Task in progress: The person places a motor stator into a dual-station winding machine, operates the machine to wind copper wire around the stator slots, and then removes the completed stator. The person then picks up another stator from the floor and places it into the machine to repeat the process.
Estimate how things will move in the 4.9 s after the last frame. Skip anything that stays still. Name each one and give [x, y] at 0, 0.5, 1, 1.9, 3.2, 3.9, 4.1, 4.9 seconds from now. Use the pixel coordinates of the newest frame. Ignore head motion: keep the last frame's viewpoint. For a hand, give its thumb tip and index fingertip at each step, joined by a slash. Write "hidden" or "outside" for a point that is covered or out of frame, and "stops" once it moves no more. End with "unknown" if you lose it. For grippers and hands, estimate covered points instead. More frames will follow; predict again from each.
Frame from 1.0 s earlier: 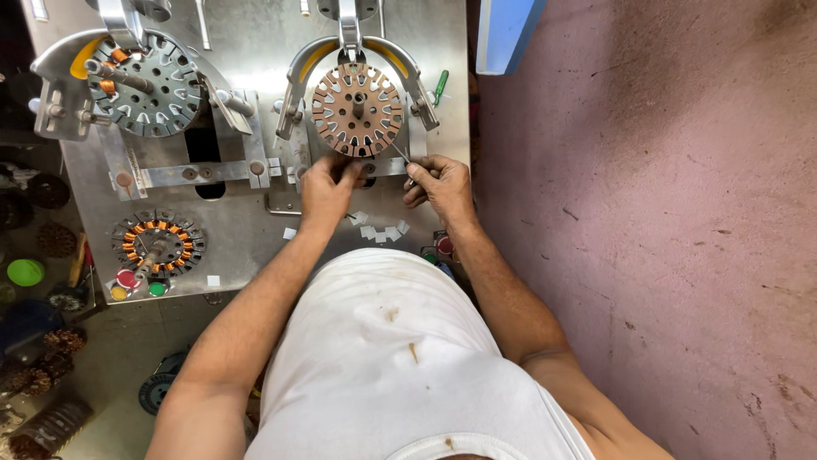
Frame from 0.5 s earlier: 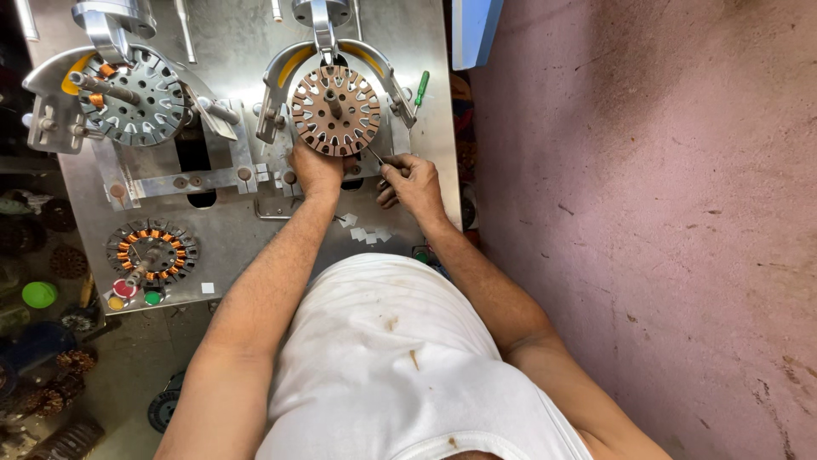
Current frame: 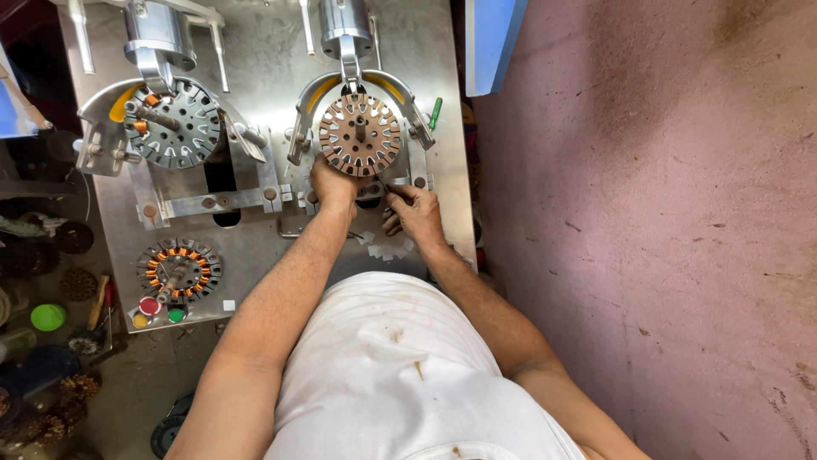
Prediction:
thin metal pick tool: [387, 188] [381, 189] [382, 186] [387, 191] [413, 171] [412, 161] stops
left hand: [334, 152]/[345, 145] [333, 149]/[346, 142] [341, 150]/[345, 144] [369, 161]/[350, 150] [367, 162]/[355, 147] [367, 163]/[344, 156] [369, 161]/[346, 156] [372, 154]/[358, 159]
right hand: [389, 196]/[385, 187] [387, 195]/[382, 188] [387, 193]/[384, 186] [374, 203]/[375, 209] [429, 181]/[423, 180] [427, 173]/[422, 173] [426, 173]/[421, 171] [419, 173]/[415, 170]

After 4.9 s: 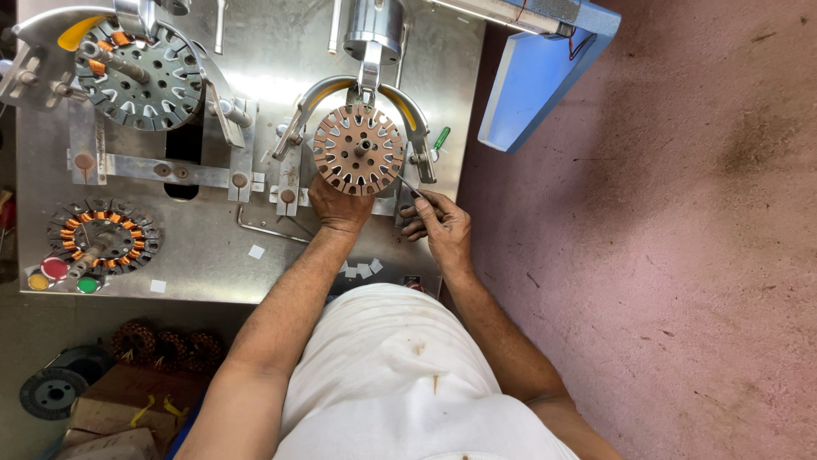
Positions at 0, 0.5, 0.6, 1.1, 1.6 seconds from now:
right hand: [420, 201]/[414, 194] [411, 196]/[405, 185] [409, 196]/[407, 182] [416, 193]/[407, 176] [409, 188]/[407, 174]

